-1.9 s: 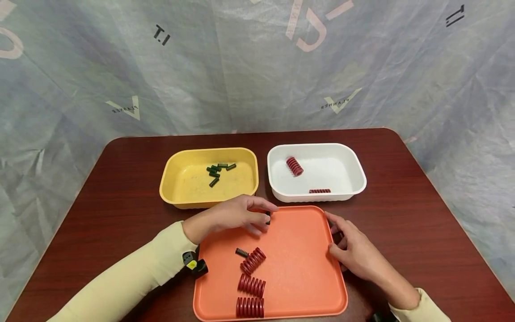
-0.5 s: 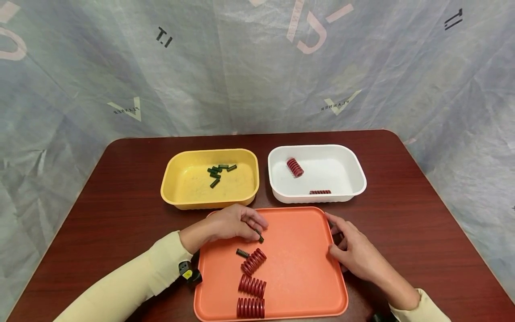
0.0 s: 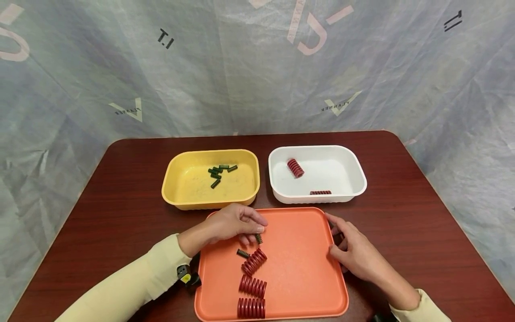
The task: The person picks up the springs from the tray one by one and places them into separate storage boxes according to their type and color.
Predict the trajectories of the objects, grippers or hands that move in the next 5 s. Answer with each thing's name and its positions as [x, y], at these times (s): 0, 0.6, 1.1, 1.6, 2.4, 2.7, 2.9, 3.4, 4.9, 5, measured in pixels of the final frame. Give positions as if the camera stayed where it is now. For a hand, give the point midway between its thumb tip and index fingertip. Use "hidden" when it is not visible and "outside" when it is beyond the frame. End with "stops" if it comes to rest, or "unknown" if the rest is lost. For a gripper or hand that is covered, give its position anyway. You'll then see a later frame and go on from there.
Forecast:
small dark green spring: [258, 238] [261, 224] [243, 193] [227, 171] [216, 160] [215, 160] [214, 164] [214, 169] [242, 174] [242, 174]
left hand: [266, 229] [261, 219] [242, 191] [225, 169] [215, 158] [214, 158] [214, 161] [215, 165] [234, 186] [236, 191]

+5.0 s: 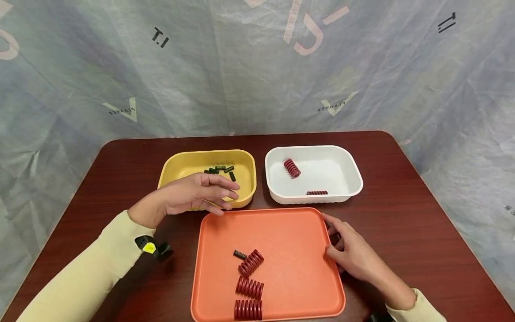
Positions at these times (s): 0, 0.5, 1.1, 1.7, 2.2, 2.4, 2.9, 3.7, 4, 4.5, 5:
small dark green spring: [240, 255] [240, 255] [240, 255] [242, 252] [237, 248] [233, 243] [232, 245] [234, 241] [233, 237] [233, 224] [226, 187]
left hand: [232, 192] [237, 213] [235, 232] [238, 238] [235, 242] [234, 239] [233, 239] [234, 241] [235, 238] [233, 225] [223, 187]

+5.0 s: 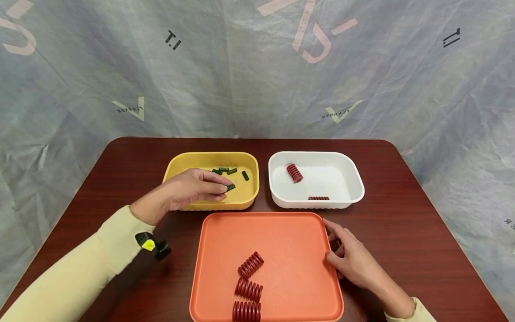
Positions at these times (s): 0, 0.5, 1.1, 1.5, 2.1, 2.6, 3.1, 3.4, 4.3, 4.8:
small dark green spring: [229, 188] [229, 166] [224, 153] [225, 162] [223, 174] stops
left hand: [227, 188] [227, 167] [223, 152] [223, 160] [224, 172] [222, 173] [222, 166] [220, 160] [219, 191] [208, 219]

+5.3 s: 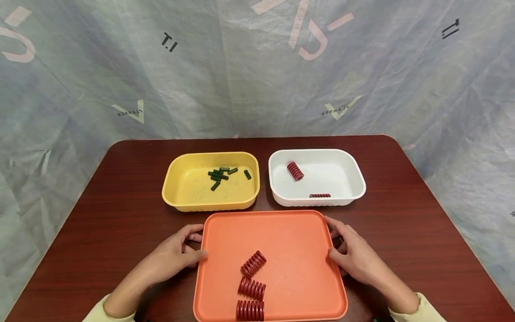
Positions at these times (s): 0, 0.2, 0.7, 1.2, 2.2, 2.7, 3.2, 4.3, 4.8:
large red spring: [253, 264] [253, 264] [253, 264] [253, 264] [253, 264] [253, 264] [254, 265] [277, 240] [291, 209]
right hand: [327, 235] [327, 235] [326, 235] [321, 229] [267, 247] [258, 256] [257, 260] [281, 235] [296, 204]

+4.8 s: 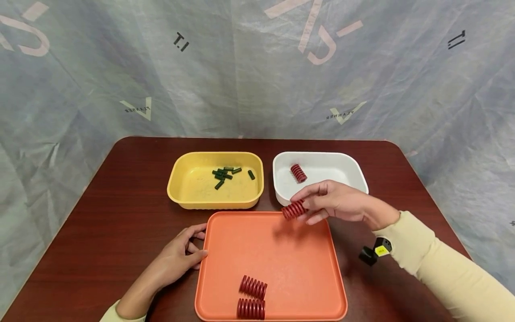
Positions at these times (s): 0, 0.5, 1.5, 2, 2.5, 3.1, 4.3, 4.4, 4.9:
large red spring: [295, 210] [299, 182] [310, 169] [314, 174] stops
right hand: [299, 205] [303, 177] [313, 164] [318, 168] [318, 167] [320, 162] [296, 206] [294, 211] [279, 236]

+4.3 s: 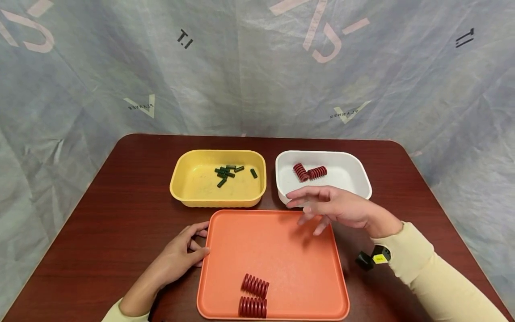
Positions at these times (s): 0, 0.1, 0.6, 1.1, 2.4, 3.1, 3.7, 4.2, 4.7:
large red spring: [255, 285] [255, 285] [255, 285] [255, 285] [253, 285] [255, 276] [266, 254] [270, 256] [284, 231]
right hand: [298, 205] [296, 210] [280, 235] [263, 261] [255, 285] [257, 277] [268, 251] [272, 253] [285, 229]

